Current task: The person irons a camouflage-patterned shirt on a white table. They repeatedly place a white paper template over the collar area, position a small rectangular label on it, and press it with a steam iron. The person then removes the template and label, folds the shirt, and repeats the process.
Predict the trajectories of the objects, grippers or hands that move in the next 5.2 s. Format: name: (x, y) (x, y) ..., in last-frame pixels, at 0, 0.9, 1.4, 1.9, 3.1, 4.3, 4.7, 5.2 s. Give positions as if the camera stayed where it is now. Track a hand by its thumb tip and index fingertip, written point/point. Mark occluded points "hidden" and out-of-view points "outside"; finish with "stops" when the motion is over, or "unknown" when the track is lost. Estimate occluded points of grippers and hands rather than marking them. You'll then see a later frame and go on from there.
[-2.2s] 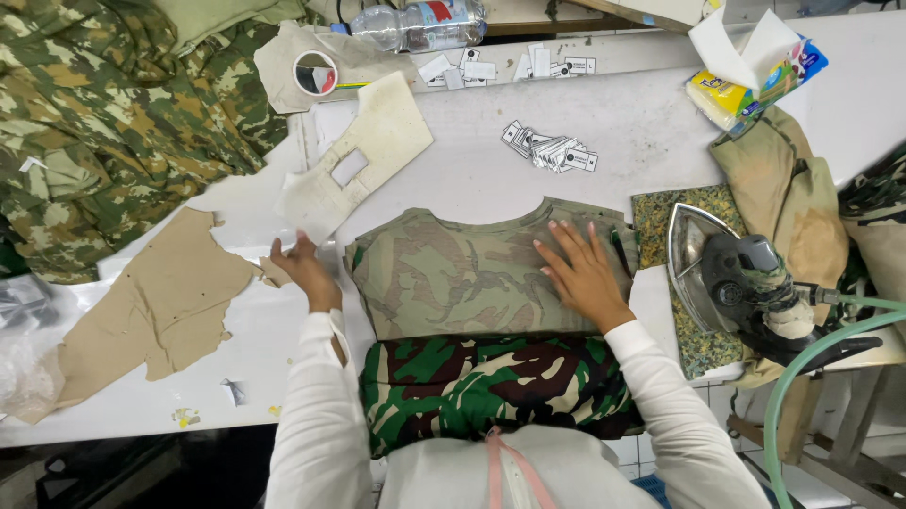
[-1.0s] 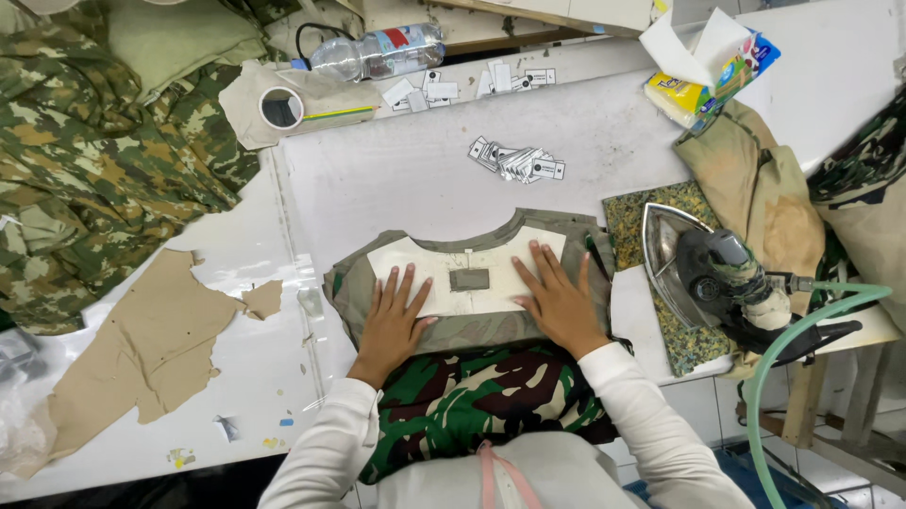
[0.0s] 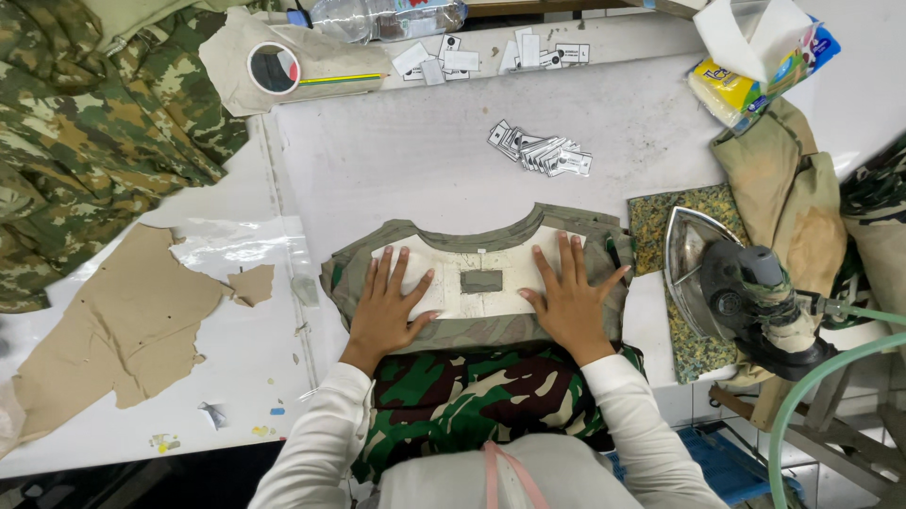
white paper collar template with window: (480, 279) (480, 277) (480, 278) (480, 280) (477, 280) (484, 286) (482, 280) (457, 282)
steam iron with green hose: (740, 288) (740, 288) (740, 288) (740, 288) (740, 288) (740, 288) (696, 289) (533, 304)
small white rectangular label: hidden hidden hidden hidden (460, 250) (481, 288) (481, 284) (467, 287)
left hand: (440, 314)/(435, 271) (434, 305)/(434, 271) (442, 311)/(433, 272) (442, 314)/(432, 273) (436, 315)/(446, 273) (440, 317)/(461, 284) stops
right hand: (521, 287)/(533, 249) (523, 280)/(534, 246) (534, 277)/(537, 246) (533, 182)/(534, 140) (473, 254)/(472, 245) (595, 263)/(634, 228) (691, 276)/(720, 254) (507, 310)/(520, 274)

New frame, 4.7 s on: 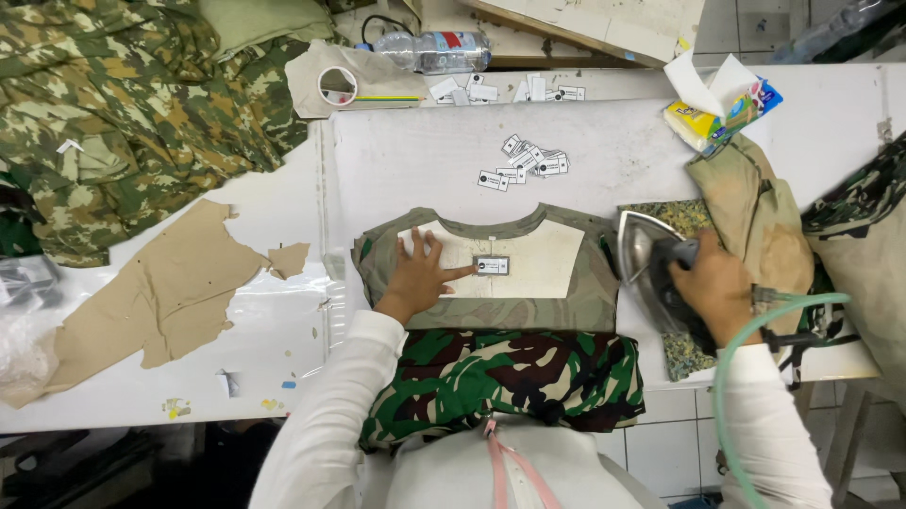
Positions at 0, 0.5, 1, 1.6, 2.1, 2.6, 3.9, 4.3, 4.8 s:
white paper collar template with window: (493, 260) (472, 259) (447, 261) (370, 250) (372, 200) (393, 159) stops
steam iron with green hose: (679, 279) (537, 272) (511, 268) (515, 289) (694, 272) (712, 272) stops
camouflage shirt panel: hidden hidden hidden hidden hidden (499, 371) (514, 379) (503, 379) (496, 273)
left hand: (453, 288)/(476, 262) (453, 287)/(470, 259) (415, 258)/(385, 237) (304, 290)/(258, 279) (297, 222)/(266, 222) (389, 258)/(376, 245) (567, 398)/(590, 382) (417, 373)/(432, 360) (403, 227)/(404, 220)
right hand: (673, 263)/(697, 244) (514, 273)/(526, 245) (483, 260)/(499, 242) (494, 294)/(507, 273) (669, 239)/(697, 234) (580, 398)/(584, 385) (590, 384)/(590, 365) (595, 399)/(582, 385) (564, 222)/(554, 200)

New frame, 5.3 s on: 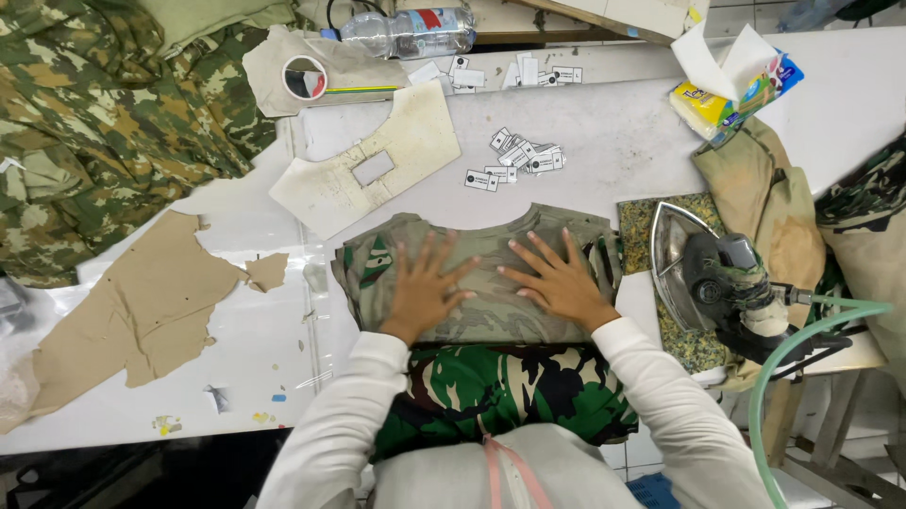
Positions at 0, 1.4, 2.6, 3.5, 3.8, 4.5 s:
white paper collar template with window: (371, 165) (371, 165) (367, 157) (478, 266) stops
left hand: (468, 285)/(470, 248) (451, 280)/(460, 245) (300, 183)/(252, 178) (423, 262)/(394, 226) (447, 283)/(444, 245) (447, 288)/(442, 248)
right hand: (521, 281)/(509, 253) (451, 334)/(444, 324) (593, 248)/(607, 252) (532, 275)/(534, 239) (537, 271)/(536, 237) (523, 279)/(534, 240)

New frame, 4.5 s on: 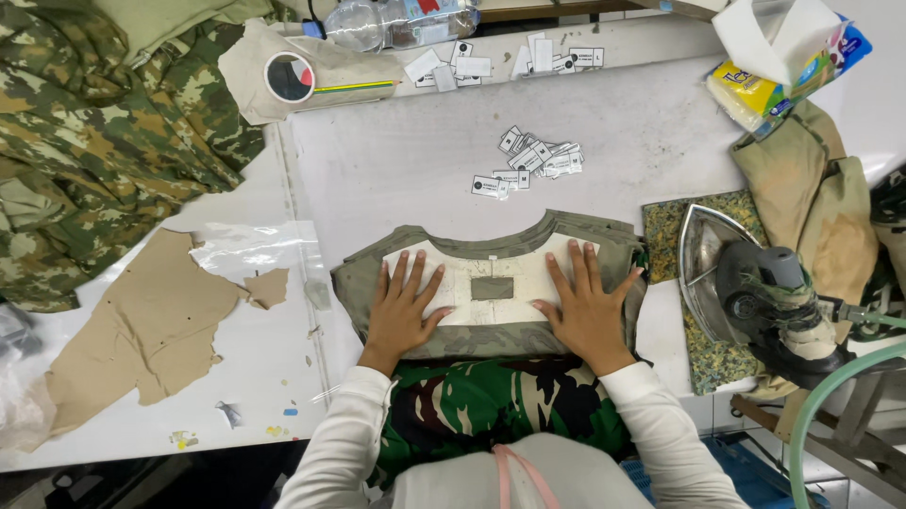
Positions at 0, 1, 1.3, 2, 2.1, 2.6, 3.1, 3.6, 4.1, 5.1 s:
white paper collar template with window: (491, 284) (494, 282) (494, 282) (492, 285) (492, 288) (491, 294) (486, 291) (484, 292) (489, 291) (469, 293)
steam iron with green hose: (750, 291) (750, 291) (750, 291) (750, 291) (750, 291) (750, 291) (750, 291) (750, 291) (750, 291) (557, 309)
small white rectangular label: (488, 185) (488, 185) (488, 185) (488, 185) (488, 185) (488, 185) (485, 183) (491, 289) (492, 298) (482, 295)
left hand: (453, 309)/(445, 267) (452, 301)/(447, 265) (451, 301)/(448, 266) (457, 311)/(446, 268) (459, 313)/(446, 269) (458, 322)/(456, 276) (451, 318)/(454, 275) (452, 321)/(467, 282) (453, 322)/(476, 296) (452, 320)/(477, 293)
right hand: (534, 300)/(546, 257) (535, 297)/(550, 254) (534, 297)/(551, 254) (534, 301)/(549, 258) (534, 301)/(548, 259) (535, 307)/(548, 266) (490, 193)/(503, 180) (500, 283)/(502, 282) (512, 290)/(527, 275) (552, 317)/(556, 285)

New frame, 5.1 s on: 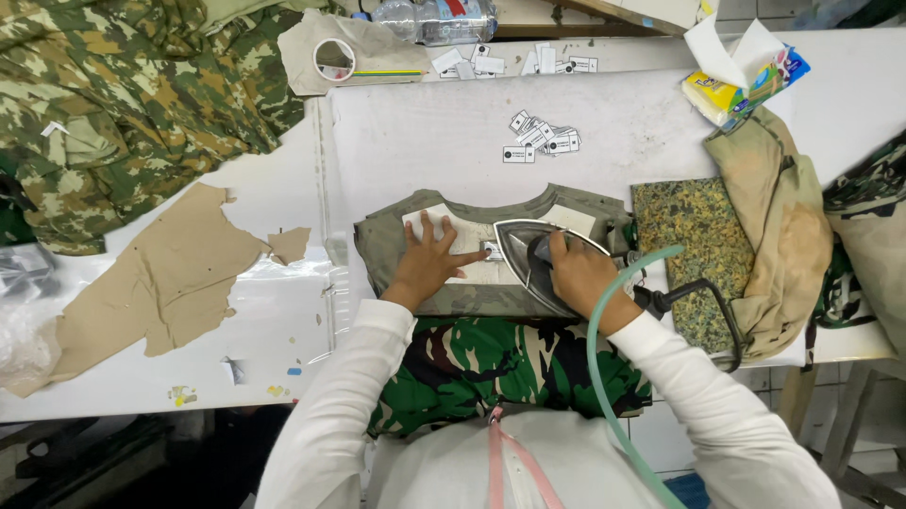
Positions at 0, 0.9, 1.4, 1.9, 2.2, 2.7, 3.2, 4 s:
white paper collar template with window: (481, 247) (483, 248) (368, 194) (377, 150) stops
steam iron with green hose: (559, 267) (556, 259) (524, 278) (706, 260) (720, 264) stops
camouflage shirt panel: hidden hidden hidden (510, 375) (511, 375) (513, 368) (522, 369) (499, 256)
left hand: (463, 275)/(487, 250) (431, 255)/(391, 218) (323, 245)/(277, 243) (427, 366)/(425, 337) (453, 408)/(455, 396) (473, 362)/(453, 359) (383, 372)/(416, 351) (480, 251)/(486, 221)
right hand: (555, 272)/(559, 242) (539, 232)/(563, 224) (510, 276)/(523, 251) (710, 237)/(746, 219) (579, 398)/(579, 374) (571, 365)/(586, 350) (646, 365)/(628, 359) (564, 210)/(566, 203)

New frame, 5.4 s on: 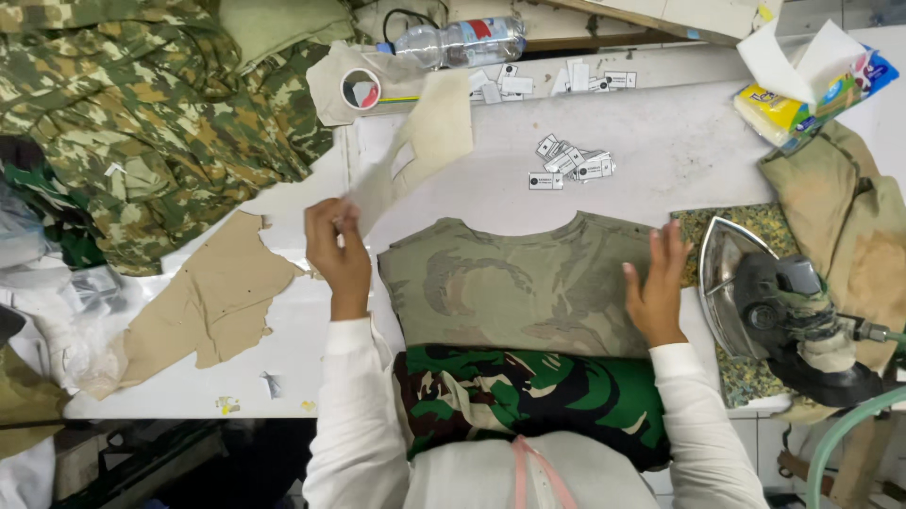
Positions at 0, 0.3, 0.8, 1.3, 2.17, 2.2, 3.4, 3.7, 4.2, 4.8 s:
white paper collar template with window: (411, 156) (542, 285) (520, 283) (523, 266) (525, 260) (525, 260) (528, 271) stops
small white rectangular label: (545, 181) (545, 181) (545, 181) (545, 181) (545, 181) (545, 181) (545, 181) (545, 181) (546, 173) (520, 271)
left hand: (348, 211)/(351, 211) (439, 236)/(440, 229) (474, 288)/(470, 256) (478, 287)/(481, 251) (473, 275)/(481, 250) (473, 275)/(482, 250) (495, 301)/(500, 261) (493, 305)/(498, 265) (487, 303)/(498, 264) (488, 311)/(505, 269)
right hand: (626, 261)/(648, 228) (716, 272)/(757, 263) (566, 296)/(575, 257) (568, 270)/(576, 241) (553, 274)/(580, 239) (553, 274)/(580, 239) (562, 286)/(583, 245) (565, 289)/(583, 249) (557, 197)/(562, 177) (526, 273)/(528, 267)

